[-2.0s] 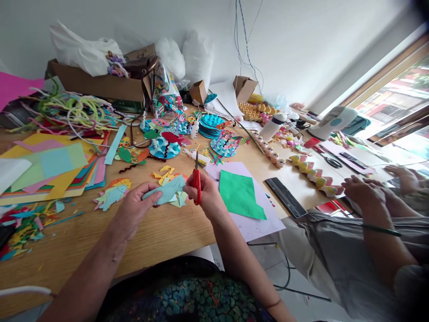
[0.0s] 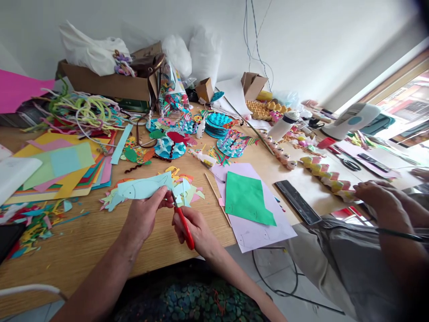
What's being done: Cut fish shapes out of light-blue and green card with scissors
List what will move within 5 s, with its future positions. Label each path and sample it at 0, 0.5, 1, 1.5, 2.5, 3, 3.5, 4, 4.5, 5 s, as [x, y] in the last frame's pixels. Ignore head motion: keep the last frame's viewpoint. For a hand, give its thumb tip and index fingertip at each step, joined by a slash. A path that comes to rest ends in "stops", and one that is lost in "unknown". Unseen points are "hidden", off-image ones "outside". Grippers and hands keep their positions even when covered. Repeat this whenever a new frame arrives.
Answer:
light-blue card fish: [146, 187] [149, 187] [150, 187] [152, 188] [153, 190] [153, 190] [154, 190] stops
left hand: [170, 188]/[169, 191] [172, 188]/[171, 189] [174, 189]/[172, 191] [175, 189]/[174, 192] [176, 192]/[176, 195] [174, 195]/[175, 198] stops
right hand: [172, 214]/[176, 227] [172, 214]/[175, 225] [173, 211]/[178, 225] [174, 211]/[178, 226] [175, 214]/[179, 229] [175, 218]/[182, 233] stops

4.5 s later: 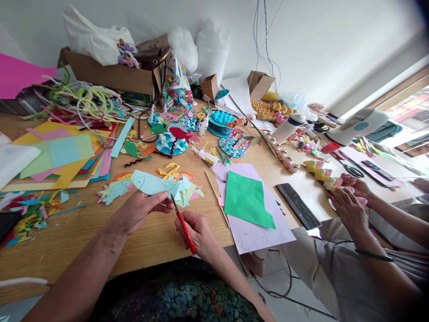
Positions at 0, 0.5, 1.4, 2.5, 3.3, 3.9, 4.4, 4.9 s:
red-handled scissors: [182, 222] [183, 222] [184, 223] [184, 223] [195, 223] [185, 219] [188, 220] [190, 220]
light-blue card fish: [156, 185] [156, 186] [157, 186] [159, 188] [165, 204] [160, 209] [167, 214] [172, 213]
left hand: [173, 195]/[173, 199] [174, 194]/[175, 196] [175, 197]/[174, 200] [177, 196]/[176, 199] [174, 200]/[170, 206] [174, 195]/[165, 201] [180, 197]/[176, 202] [184, 196]/[184, 202]
right hand: [173, 219]/[183, 234] [173, 218]/[182, 232] [176, 222]/[181, 234] [177, 221]/[185, 234] [186, 223]/[199, 234] [177, 219]/[182, 231] [182, 218]/[182, 231] [185, 218]/[184, 233]

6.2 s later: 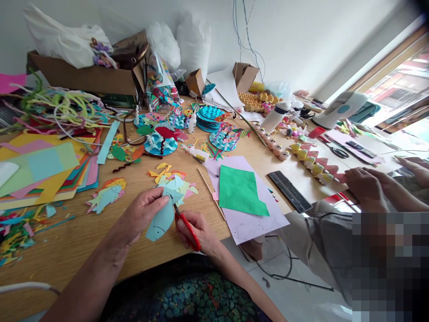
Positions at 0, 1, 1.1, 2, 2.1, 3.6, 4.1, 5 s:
red-handled scissors: [184, 222] [183, 225] [183, 225] [183, 225] [183, 226] [185, 214] [185, 182] [188, 175]
light-blue card fish: [164, 216] [159, 221] [159, 221] [158, 224] [157, 224] [159, 212] [159, 211] [154, 178]
left hand: [172, 197]/[169, 206] [172, 201]/[168, 210] [173, 202]/[169, 210] [174, 204]/[172, 212] [174, 205]/[171, 213] [178, 199]/[171, 205] [170, 201]/[167, 203] [165, 184]/[167, 182]
right hand: [175, 220]/[182, 234] [174, 223]/[183, 235] [174, 223]/[182, 234] [173, 224]/[183, 235] [173, 225]/[184, 235] [177, 212]/[187, 222] [171, 195]/[180, 189] [169, 182]/[178, 181]

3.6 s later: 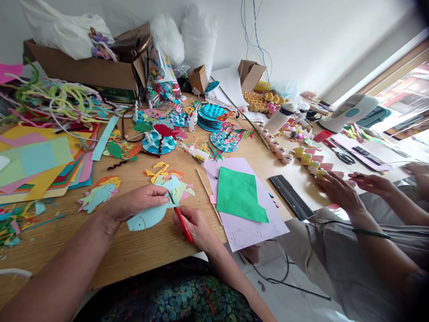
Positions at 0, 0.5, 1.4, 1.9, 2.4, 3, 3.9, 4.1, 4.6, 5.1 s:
red-handled scissors: [180, 217] [180, 184] [184, 177] [175, 181] [180, 181] [171, 221] stops
light-blue card fish: [151, 215] [152, 213] [148, 179] [147, 177] [149, 175] [136, 172] [138, 175] [139, 175] [140, 176] [143, 177]
left hand: [172, 202]/[165, 207] [164, 203]/[162, 205] [159, 186]/[161, 184] [158, 187]/[161, 186] [161, 191]/[162, 190] [152, 189]/[152, 192] [154, 193]/[155, 196] stops
right hand: [171, 215]/[181, 227] [165, 197]/[175, 191] [163, 184]/[173, 183] [155, 193]/[167, 190] [157, 193]/[170, 189] [159, 219]/[171, 233] [156, 217]/[170, 232] [156, 218]/[170, 232] [160, 221]/[173, 234] [159, 224]/[174, 235]

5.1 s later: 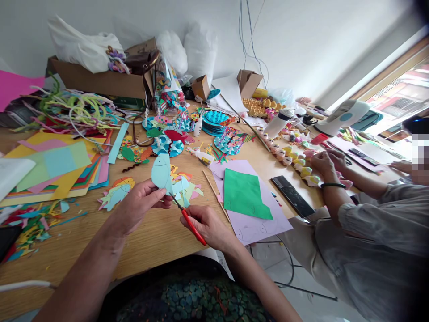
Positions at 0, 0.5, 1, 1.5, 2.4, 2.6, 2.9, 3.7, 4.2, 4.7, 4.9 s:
light-blue card fish: [162, 176] [164, 178] [166, 178] [166, 180] stops
left hand: [171, 191]/[171, 193] [173, 194]/[173, 196] [174, 193]/[174, 193] [172, 196]/[173, 197] [175, 199]/[175, 200] [175, 199]/[176, 201] [175, 197]/[176, 196] [174, 198]/[175, 197] [173, 196]/[173, 200] [179, 192]/[174, 193] [181, 193]/[176, 195]

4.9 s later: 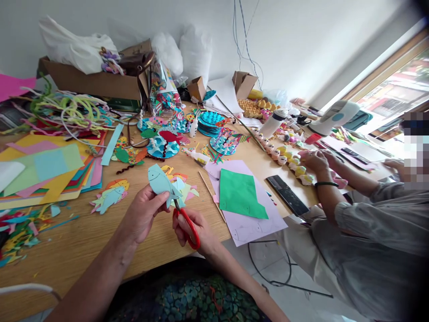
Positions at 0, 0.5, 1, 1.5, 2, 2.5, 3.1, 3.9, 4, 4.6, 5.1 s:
light-blue card fish: [162, 183] [161, 184] [161, 188] [162, 188] [163, 189] [164, 189] [164, 190] [165, 190] stops
left hand: [175, 194]/[170, 196] [174, 193]/[168, 195] [178, 196]/[172, 199] [176, 197]/[172, 202] stops
right hand: [174, 215]/[176, 228] [172, 216]/[173, 227] [177, 214]/[174, 227] [175, 215]/[175, 227] [176, 215]/[179, 229] [176, 217]/[184, 231] [174, 218]/[180, 231] [175, 218]/[183, 232] stops

